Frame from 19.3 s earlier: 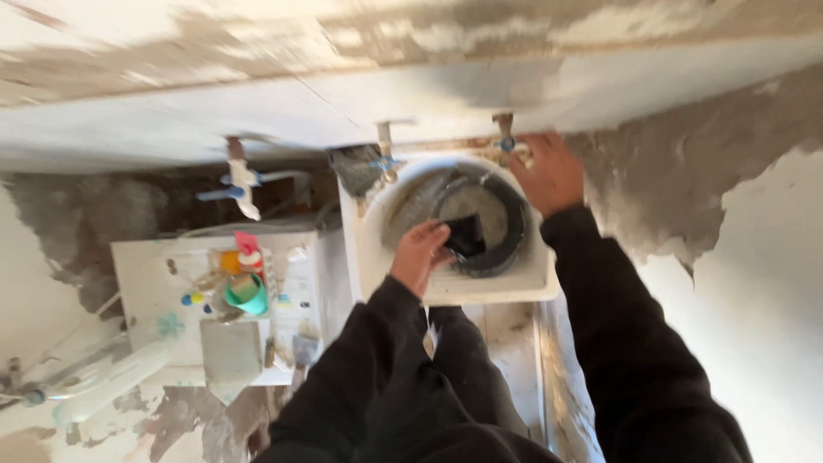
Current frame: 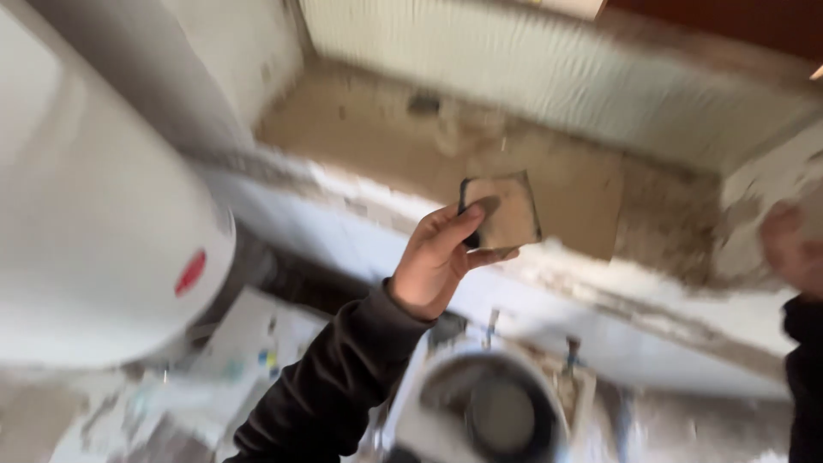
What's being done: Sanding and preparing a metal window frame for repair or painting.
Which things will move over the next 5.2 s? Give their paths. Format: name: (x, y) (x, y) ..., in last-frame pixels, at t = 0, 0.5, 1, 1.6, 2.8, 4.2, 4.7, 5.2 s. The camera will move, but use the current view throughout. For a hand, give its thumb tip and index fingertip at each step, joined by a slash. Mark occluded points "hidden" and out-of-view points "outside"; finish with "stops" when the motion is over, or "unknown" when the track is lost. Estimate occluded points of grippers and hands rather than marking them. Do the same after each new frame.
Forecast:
black sandpaper piece: (465, 219) (468, 408) (525, 386) hidden hidden hidden hidden hidden
tan sponge: (502, 211) (478, 410) (535, 387) hidden hidden (548, 350) (539, 354) (524, 344)
crumpled dark grey sheet: (446, 331) (446, 331) (446, 331) (411, 272) (460, 282) stops
left hand: (471, 212)/(490, 211) (477, 416)/(467, 396) (533, 388)/(519, 377) (469, 291)/(450, 283) (478, 360)/(478, 355) (543, 361)/(542, 352) (521, 364)/(518, 357) (511, 338)/(528, 347)
right hand: (739, 233)/(765, 209) (576, 427)/(575, 404) (540, 399)/(544, 394) (550, 383)/(556, 377) (556, 352)/(562, 353) (556, 345)/(551, 341) (542, 338)/(538, 331) (519, 346)/(520, 336)

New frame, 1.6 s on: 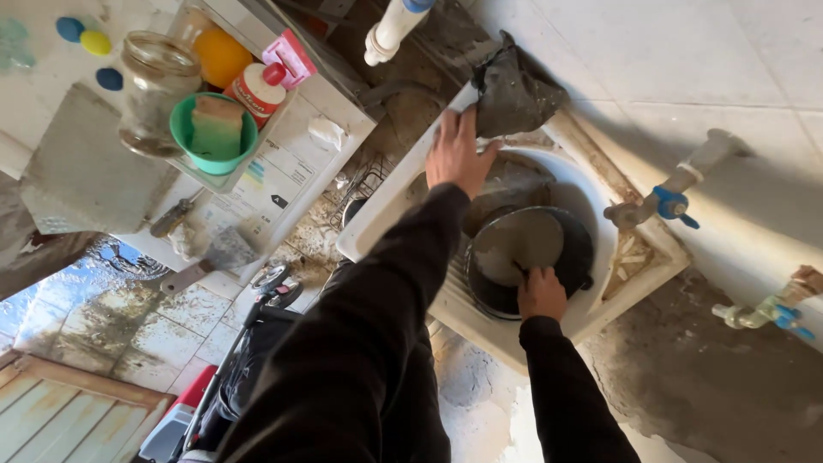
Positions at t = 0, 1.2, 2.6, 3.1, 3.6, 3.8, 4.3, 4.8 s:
tan sponge: hidden hidden (543, 247) (526, 246) (520, 233) (525, 231) (551, 223) (553, 234)
crumpled dark grey sheet: (512, 93) (514, 141) stops
left hand: (493, 142)/(465, 113) (458, 245)/(458, 235) (530, 258)/(530, 244) (503, 255)/(498, 240) (510, 224)/(519, 235) (494, 225)/(506, 232) (467, 250)/(474, 251) (481, 247)/(484, 246)
right hand: (521, 281)/(531, 276) (532, 237)/(538, 239) (561, 248)/(552, 238) (540, 229)/(538, 217) (512, 234)/(517, 220) (522, 231)/(522, 219) (548, 209)/(552, 218) (546, 227)/(550, 241)

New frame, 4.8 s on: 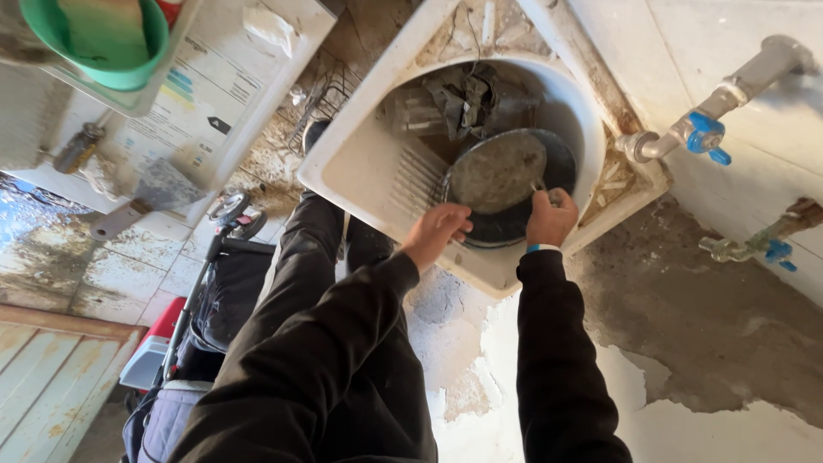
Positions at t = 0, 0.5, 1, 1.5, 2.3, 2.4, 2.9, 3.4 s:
black sandpaper piece: hidden hidden hidden hidden hidden hidden (504, 186) (555, 227)
tan sponge: (549, 199) (560, 186) (557, 185) (554, 184) (430, 206) (420, 214) (395, 219) (458, 235)
left hand: (461, 219)/(468, 216) (423, 166)/(432, 162) (413, 170)/(421, 164) (414, 173)/(422, 168) (441, 216)/(431, 199) (436, 223)/(427, 206) (411, 224)/(406, 208) (473, 249)/(465, 227)
right hand: (541, 191)/(545, 208) (549, 184)/(547, 176) (546, 169)/(548, 190) (551, 169)/(552, 192) (479, 179)/(515, 168) (482, 181)/(505, 175) (521, 190)/(529, 168) (587, 219)/(551, 204)

